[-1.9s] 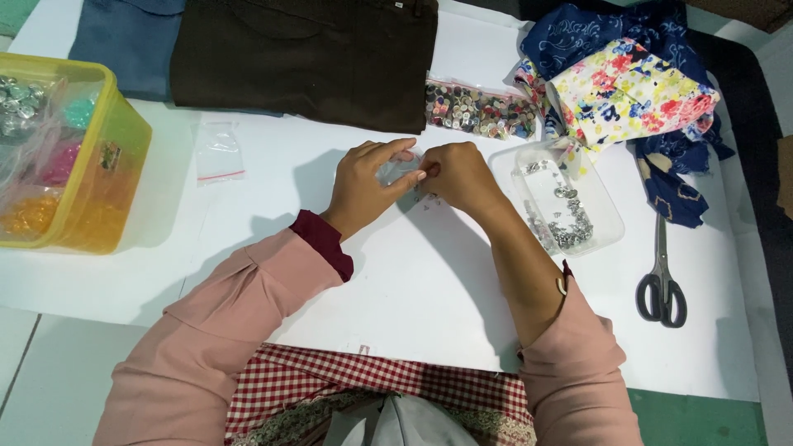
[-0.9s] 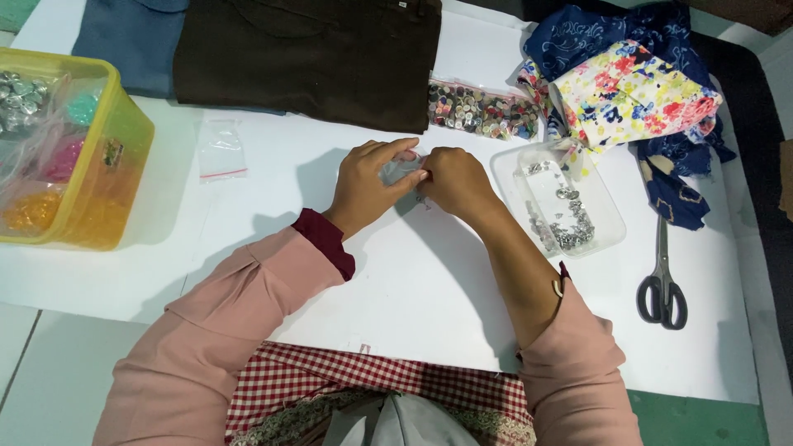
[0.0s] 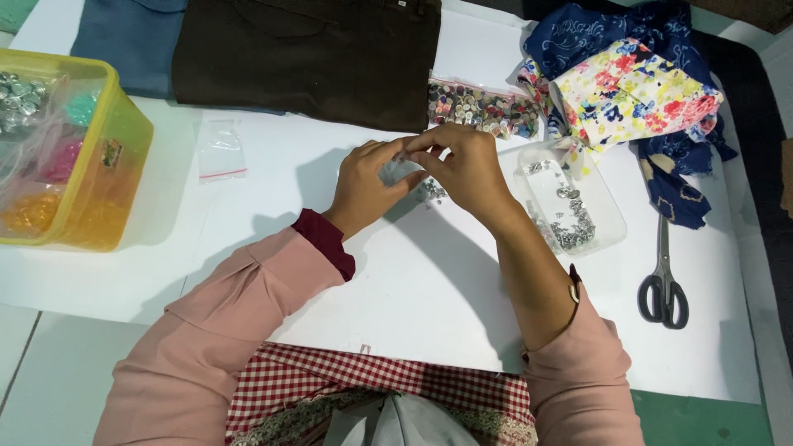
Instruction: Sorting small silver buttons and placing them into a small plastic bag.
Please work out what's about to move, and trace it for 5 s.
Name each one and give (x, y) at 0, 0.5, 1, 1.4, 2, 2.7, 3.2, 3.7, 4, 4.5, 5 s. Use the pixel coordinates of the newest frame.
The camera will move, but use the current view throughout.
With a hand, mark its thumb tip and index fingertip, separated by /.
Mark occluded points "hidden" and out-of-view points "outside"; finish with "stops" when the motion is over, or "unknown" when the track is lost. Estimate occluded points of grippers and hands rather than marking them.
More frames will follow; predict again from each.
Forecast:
small silver button: hidden hidden hidden hidden hidden hidden hidden hidden (425, 168) (417, 146) (412, 153)
right hand: (414, 155)/(405, 147) (441, 169)/(432, 167) (430, 184)/(425, 173) (432, 180)/(424, 172) (423, 155)/(423, 141) (443, 152)/(438, 139) (433, 182)/(424, 175) (434, 185)/(427, 177) (432, 181)/(427, 171) (418, 153)/(419, 142) (417, 161)/(418, 149)

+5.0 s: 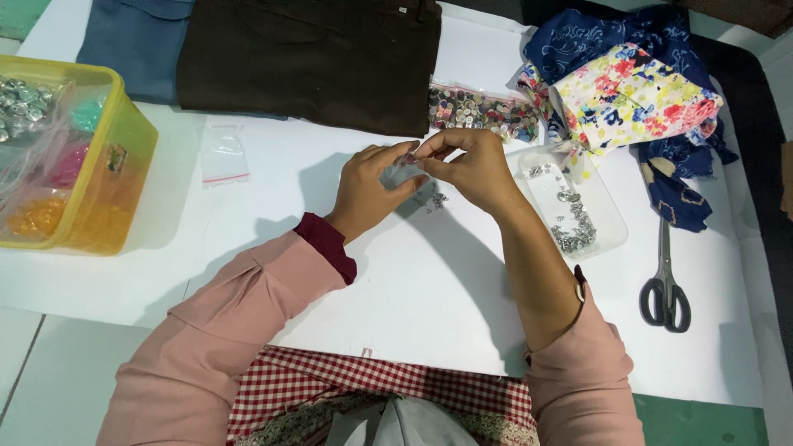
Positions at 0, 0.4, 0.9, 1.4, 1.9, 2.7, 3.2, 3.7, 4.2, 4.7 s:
small silver button: hidden hidden hidden hidden hidden hidden hidden (425, 157) (406, 152) hidden
left hand: (424, 177)/(415, 146) (425, 178)/(418, 145) (423, 176)/(418, 145) (421, 179)/(418, 135) (421, 177)/(414, 130) (414, 169)/(405, 128) (413, 169)/(405, 128) (415, 168)/(404, 127) (422, 176)/(414, 132) (422, 177)/(414, 131)
right hand: (418, 164)/(419, 153) (447, 168)/(438, 157) (441, 183)/(432, 179) (438, 151)/(436, 139) (432, 149)/(431, 137) (421, 193)/(418, 187) (421, 191)/(417, 183) (430, 165)/(427, 156) (414, 157)/(410, 147) (437, 198)/(427, 186)

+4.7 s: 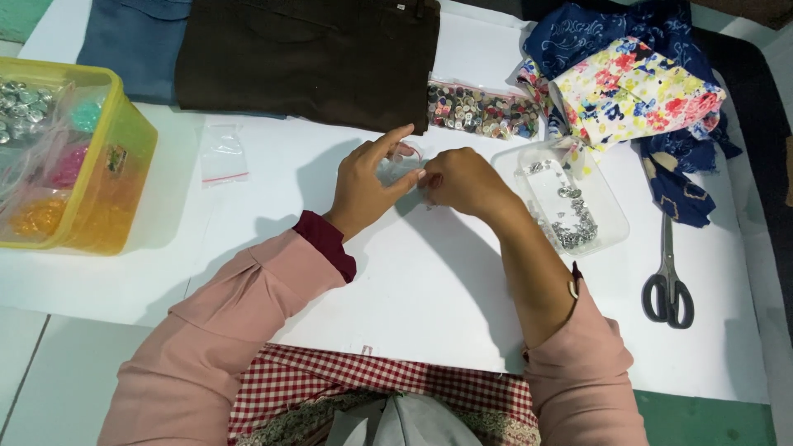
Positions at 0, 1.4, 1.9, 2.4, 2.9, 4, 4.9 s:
small silver button: hidden hidden hidden hidden (435, 181) (438, 159) (430, 159)
right hand: (435, 196)/(425, 184) (410, 156)/(410, 146) (457, 176)/(443, 171) (448, 197)/(436, 190) (448, 187)/(435, 180) (444, 167)/(440, 153) (437, 167)/(435, 155)

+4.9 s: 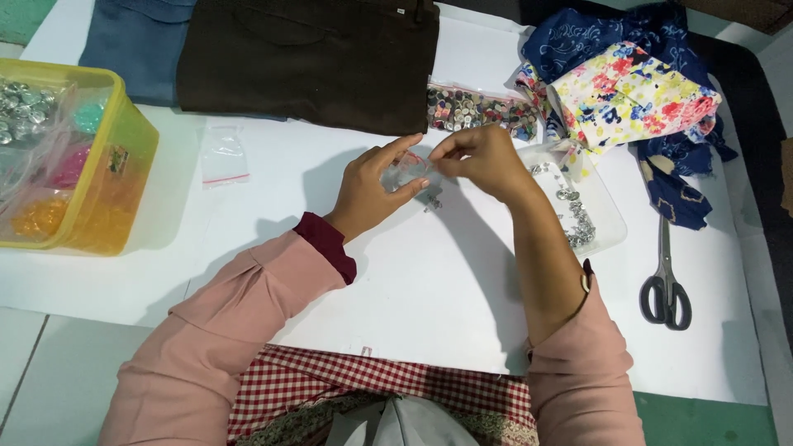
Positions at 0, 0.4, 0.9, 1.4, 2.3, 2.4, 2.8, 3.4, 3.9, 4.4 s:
small silver button: (430, 161) (411, 154) hidden hidden hidden hidden hidden hidden hidden hidden
small silver button: hidden hidden hidden hidden (434, 148) (427, 144) (412, 154) hidden hidden hidden
small silver button: hidden hidden hidden hidden hidden hidden hidden hidden (434, 209) (429, 159)
right hand: (437, 169)/(435, 157) (411, 162)/(413, 146) (418, 161)/(420, 140) (431, 196)/(428, 187) (438, 156)/(438, 144) (429, 150)/(431, 137) (418, 156)/(415, 147) (427, 157)/(421, 147) (443, 212)/(435, 207) (434, 162)/(433, 153)

